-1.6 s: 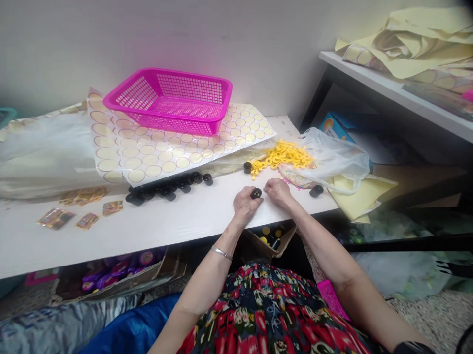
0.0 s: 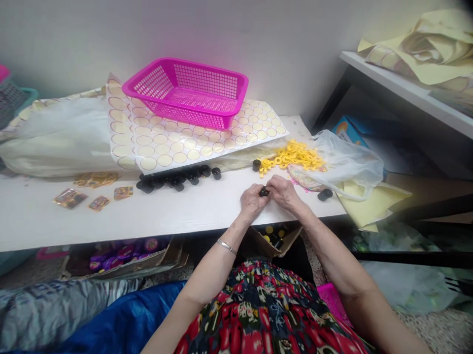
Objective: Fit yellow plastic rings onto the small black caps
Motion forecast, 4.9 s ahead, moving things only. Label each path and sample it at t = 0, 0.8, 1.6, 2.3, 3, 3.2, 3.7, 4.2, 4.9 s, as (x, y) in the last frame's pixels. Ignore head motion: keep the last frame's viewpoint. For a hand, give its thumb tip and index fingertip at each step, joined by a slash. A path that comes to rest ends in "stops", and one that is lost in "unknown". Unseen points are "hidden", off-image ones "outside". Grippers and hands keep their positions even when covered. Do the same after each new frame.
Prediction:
yellow plastic ring: hidden hidden (266, 159) (277, 195) (266, 192) (266, 192) (270, 192) (269, 196) (270, 196)
right hand: (268, 187)/(266, 191) (270, 182)/(267, 184) (266, 160)/(265, 163) (278, 193)/(278, 192) (268, 195)/(266, 195) (267, 195)/(265, 195) (265, 193)/(266, 190) (268, 184)/(268, 192) (267, 183)/(268, 192)

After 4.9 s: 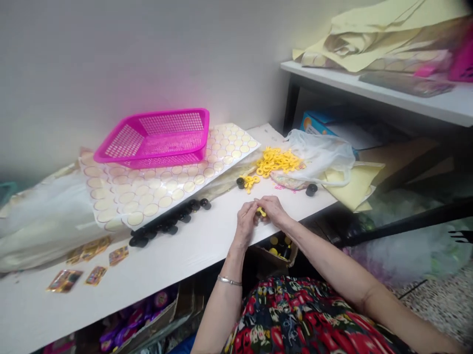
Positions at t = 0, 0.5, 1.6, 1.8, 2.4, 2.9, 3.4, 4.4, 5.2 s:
small black cap: (259, 214) (263, 224) (286, 245) (287, 246) (281, 249) hidden hidden hidden hidden
yellow plastic ring: (261, 210) (265, 220) (286, 240) (288, 242) (283, 252) hidden hidden hidden hidden
small black cap: (205, 204) (205, 204) (205, 204) (205, 204) (205, 204) (205, 204) (253, 205) (257, 206) (257, 206)
left hand: (257, 206)/(260, 205) (273, 228)/(267, 218) (284, 245)/(288, 237) (287, 248)/(289, 240) (228, 229)/(229, 222) (213, 204)/(208, 204) (258, 209)/(253, 203) (263, 211)/(259, 205) (264, 211)/(259, 205)
right hand: (254, 200)/(258, 207) (276, 232)/(268, 220) (286, 253)/(274, 232) (285, 258)/(274, 236) (280, 261)/(274, 247) (273, 251)/(274, 251) (279, 209)/(276, 209) (271, 203)/(270, 205) (271, 207)/(270, 208)

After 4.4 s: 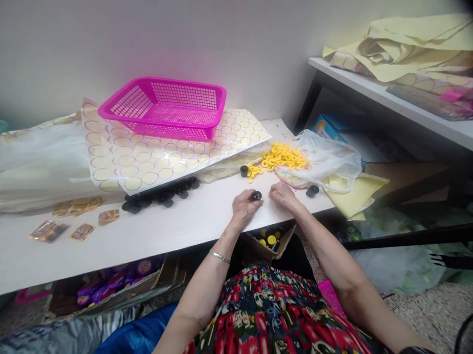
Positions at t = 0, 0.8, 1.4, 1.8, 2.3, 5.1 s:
right hand: (271, 195)/(269, 197) (270, 199)/(268, 200) (262, 193)/(260, 195) (260, 195)/(259, 198) (261, 193)/(261, 194) (214, 184)/(221, 183)

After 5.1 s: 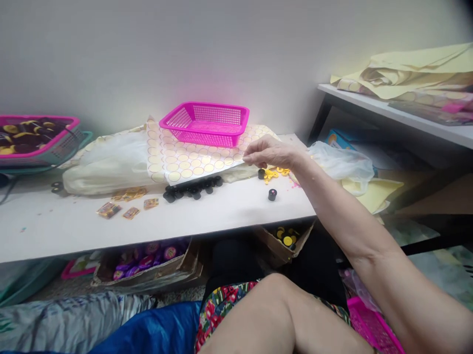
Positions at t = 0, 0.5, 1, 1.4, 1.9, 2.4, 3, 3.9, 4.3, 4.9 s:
small black cap: (273, 195) (273, 195) (273, 195) (272, 195) (272, 195) (274, 195) (275, 193) (274, 195) (280, 210) (298, 232)
yellow plastic ring: hidden hidden hidden (285, 189) (283, 196) (276, 190) (276, 189) (275, 193) (281, 207) (300, 229)
right hand: (245, 162)/(249, 164) (266, 165)/(266, 167) unknown

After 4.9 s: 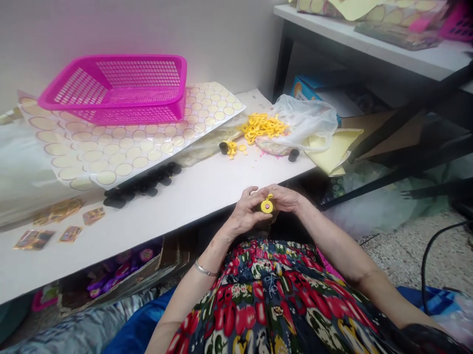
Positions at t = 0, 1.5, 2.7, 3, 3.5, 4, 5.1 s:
small black cap: (174, 168) (174, 168) (203, 175) (238, 173) stops
left hand: (272, 218)/(272, 205) (273, 218)/(273, 216) (209, 174)/(202, 171) (243, 176)/(238, 168) (243, 177)/(240, 169) stops
right hand: (264, 195)/(257, 202) (268, 220)/(256, 204) unknown

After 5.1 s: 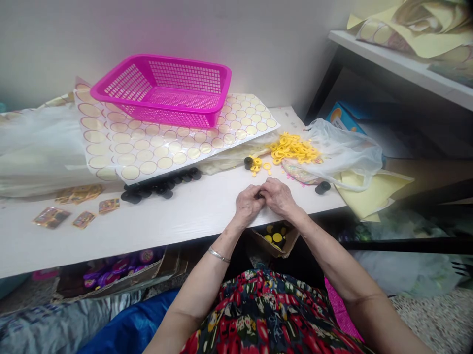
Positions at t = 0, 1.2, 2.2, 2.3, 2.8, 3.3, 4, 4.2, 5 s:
small black cap: (259, 195) (263, 193) (265, 194) (265, 194) (266, 196) (266, 197) (265, 196) (266, 199) (272, 214)
yellow plastic ring: (267, 167) (273, 172) (265, 189) (264, 189) (265, 191) (266, 195) (266, 194) (266, 195) (270, 206)
left hand: (263, 199)/(266, 192) (263, 194)/(257, 183) (258, 186)/(258, 186) (256, 186)/(257, 186) (263, 188)/(265, 190) (265, 185)/(264, 190) (263, 184)/(263, 192) (263, 184)/(260, 193) (275, 215)/(271, 205)
right hand: (264, 191)/(262, 195) (277, 180)/(276, 184) (261, 196)/(263, 191) (261, 195)/(263, 190) (261, 197)/(261, 192) (262, 187)/(258, 190) (264, 185)/(262, 190) (263, 186)/(263, 191) (277, 208)/(271, 199)

